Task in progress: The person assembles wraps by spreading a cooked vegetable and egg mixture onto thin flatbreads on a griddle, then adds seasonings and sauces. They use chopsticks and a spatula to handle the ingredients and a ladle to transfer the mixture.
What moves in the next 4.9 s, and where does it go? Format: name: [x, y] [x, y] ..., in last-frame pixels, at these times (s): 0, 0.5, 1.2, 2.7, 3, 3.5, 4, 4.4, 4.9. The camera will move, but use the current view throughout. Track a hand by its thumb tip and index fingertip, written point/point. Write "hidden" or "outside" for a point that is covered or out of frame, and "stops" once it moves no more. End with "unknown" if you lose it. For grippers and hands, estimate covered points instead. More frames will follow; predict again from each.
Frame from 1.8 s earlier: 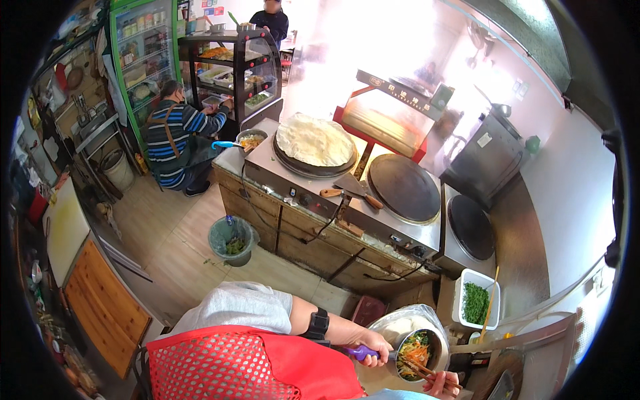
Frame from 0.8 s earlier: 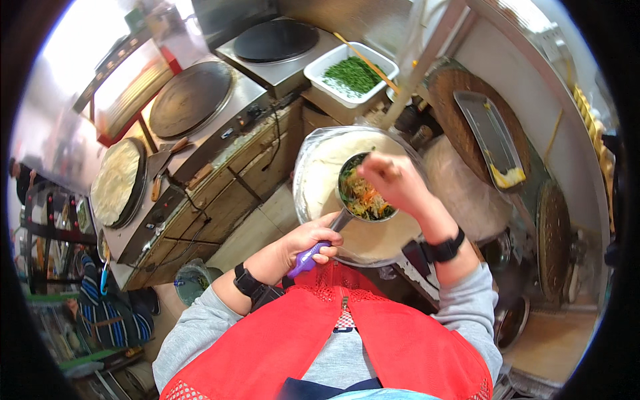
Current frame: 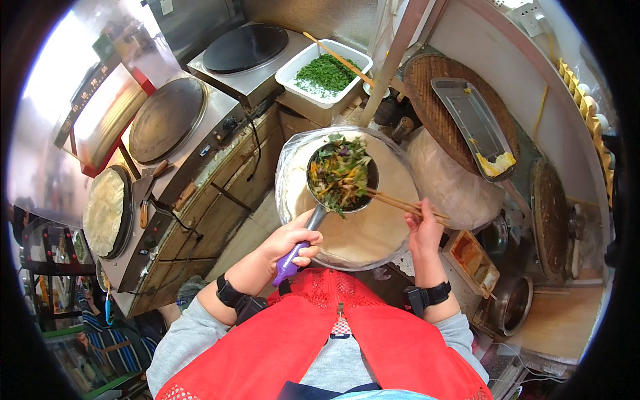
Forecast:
steel saucepan with purple handle: [342, 178] [343, 188] [348, 192] [323, 179] [326, 181] [331, 185] [348, 184] [361, 179] [352, 179]
pair of wooden chopsticks: [405, 205] [389, 209] [407, 209] [410, 247] [386, 260] [395, 199] [399, 201] [400, 200] [388, 200]
left hand: [324, 234]/[329, 207] [324, 238]/[329, 212] [321, 243]/[332, 216] [291, 239]/[302, 213] unknown
right hand: [419, 197]/[413, 200] [389, 188]/[387, 196] [398, 192]/[395, 200] [440, 228]/[433, 235] [399, 249]/[398, 254] [423, 196]/[418, 199] [407, 188]/[404, 195] [406, 192]/[403, 195] [390, 187]/[388, 195]

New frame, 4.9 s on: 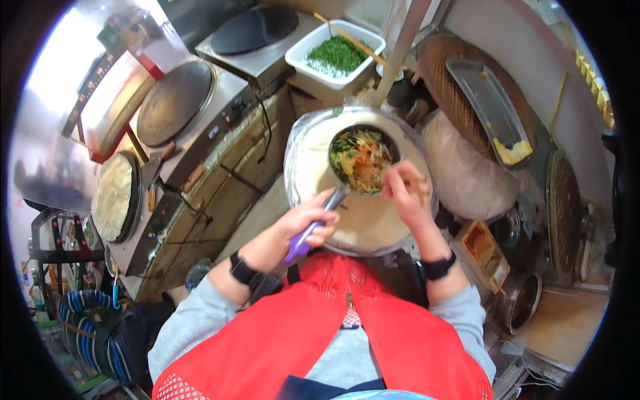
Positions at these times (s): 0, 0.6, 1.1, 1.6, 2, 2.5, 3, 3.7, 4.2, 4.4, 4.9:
pair of wooden chopsticks: [400, 183] [404, 181] [389, 203] [394, 183] [402, 204] [398, 203] [392, 206] [399, 210] [395, 198] [397, 212] [399, 201]
left hand: [328, 223]/[338, 193] [321, 223]/[338, 194] [320, 222]/[333, 192] [330, 223]/[344, 192] [340, 221]/[350, 192] [339, 223]/[353, 193] [326, 226]/[342, 196] [319, 225]/[338, 196] [318, 225]/[334, 195] stops
right hand: [403, 170]/[401, 178] [397, 177]/[395, 182] [387, 209]/[388, 208] [398, 201]/[398, 202] [409, 192]/[409, 197] [407, 194]/[407, 200] [397, 204]/[397, 204] [393, 199]/[393, 197] [391, 197]/[391, 193] [394, 203]/[394, 201] [396, 203]/[396, 200]

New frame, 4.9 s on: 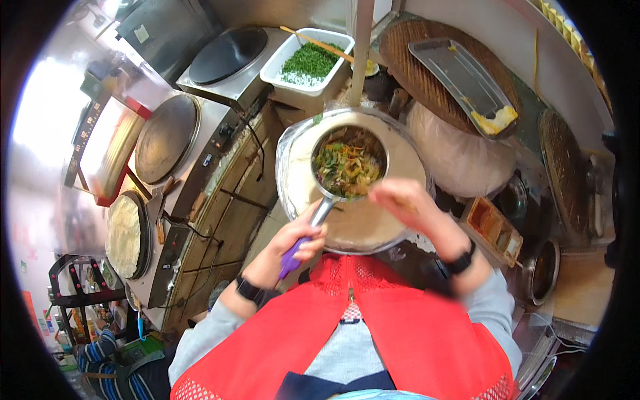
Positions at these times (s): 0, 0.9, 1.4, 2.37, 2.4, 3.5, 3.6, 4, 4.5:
steel saucepan with purple handle: [349, 162] [343, 160] [341, 169] [346, 172] [346, 172] [348, 166] [337, 176] [343, 170] [341, 171]
pair of wooden chopsticks: [385, 195] [394, 179] [396, 182] [401, 150] [401, 158] [377, 174] [389, 189] [379, 179] [389, 186]
left hand: [314, 231]/[324, 200] [325, 228]/[327, 197] [329, 229]/[332, 197] [318, 235]/[323, 203] [318, 235]/[323, 204] [325, 240]/[331, 205] [321, 239]/[328, 206] stops
right hand: [382, 197]/[382, 194] [404, 165]/[401, 172] [391, 168]/[390, 176] [393, 140]/[395, 146] [396, 148]/[398, 154] [389, 164]/[388, 174] [382, 171]/[384, 179] [381, 168]/[383, 178] [380, 177]/[382, 184]

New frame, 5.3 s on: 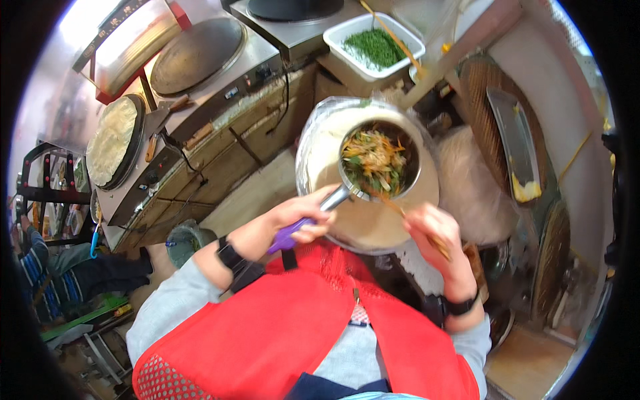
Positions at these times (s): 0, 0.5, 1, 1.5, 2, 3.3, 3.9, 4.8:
steel saucepan with purple handle: [379, 160] [386, 155] [392, 156] [395, 158] [376, 163] [390, 171] [399, 156] [390, 154]
pair of wooden chopsticks: [412, 221] [415, 215] [393, 193] [401, 180] [418, 180] [410, 136] [413, 180] [423, 170]
left hand: [330, 215]/[349, 186] [330, 217]/[352, 185] [328, 218]/[349, 189] [332, 216]/[349, 187] [329, 212]/[341, 185] [339, 221]/[351, 191] [354, 212]/[364, 183] [340, 207]/[354, 178]
right hand: [409, 208]/[412, 209] [415, 200]/[415, 201] [407, 206]/[412, 205] [416, 199]/[417, 201] [432, 167]/[431, 176] [430, 132]/[428, 139] [438, 183]/[433, 185] [427, 171]/[428, 173]

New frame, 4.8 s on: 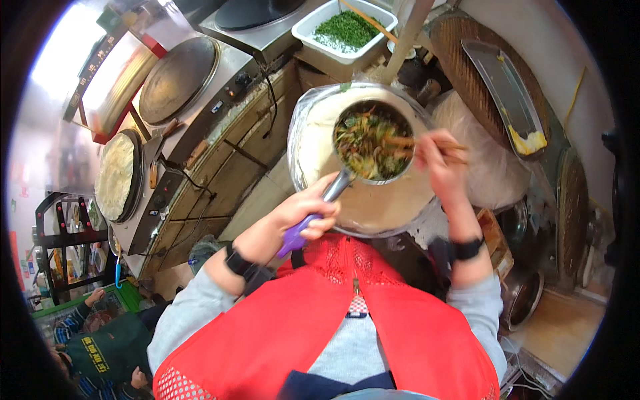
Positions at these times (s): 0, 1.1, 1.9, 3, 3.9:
steel saucepan with purple handle: [372, 141] [365, 137] [282, 95] [247, 132] [209, 138]
pair of wooden chopsticks: [422, 147] [414, 172] [140, 146] stops
thin round flatbread: [366, 164] [366, 164] [371, 150] [368, 128] [341, 139]
left hand: [328, 207]/[342, 173] [344, 198]/[351, 167] [259, 175]/[271, 144] [244, 218]/[244, 183] [197, 213]/[206, 183]
right hand: [415, 151]/[416, 154] [414, 150]/[413, 156] [383, 223]/[386, 199] [394, 110]/[398, 108] [401, 144]/[404, 141]

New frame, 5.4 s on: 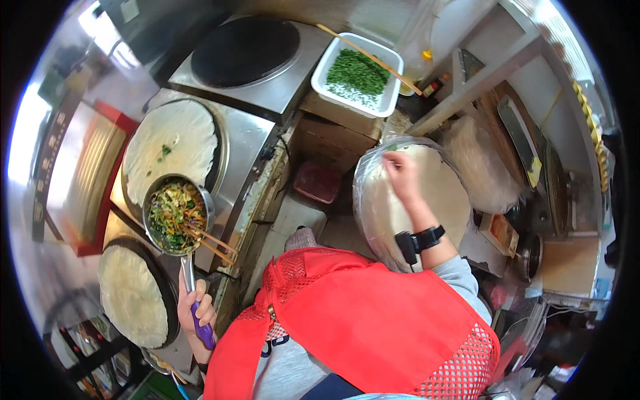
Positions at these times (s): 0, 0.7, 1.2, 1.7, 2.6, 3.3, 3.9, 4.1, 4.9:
steel saucepan with purple handle: [178, 214] [200, 209] [174, 216] [166, 222] [166, 202] [157, 167] [161, 164] [161, 158] [154, 148]
pair of wooden chopsticks: [211, 243] [211, 243] [211, 243] [211, 243] [172, 207] [158, 165] [166, 133] [158, 152] [187, 110]
small green leaf: hidden [396, 166] [345, 142] [275, 117] hidden hidden hidden hidden hidden
left hand: [191, 294]/[184, 263] [203, 293]/[197, 259] [199, 288]/[188, 257] [202, 279]/[186, 247] [203, 235]/[189, 214] [193, 214]/[182, 196] [191, 214]/[179, 186] [188, 208]/[179, 185] [184, 189]/[174, 170]
right hand: [385, 162]/[387, 156] [406, 167]/[407, 167] [419, 166]/[421, 165] [265, 145]/[260, 131] [187, 175]/[185, 172] [172, 136]/[180, 138] [174, 118]/[180, 123] [172, 150]/[170, 146] [199, 91]/[200, 97]

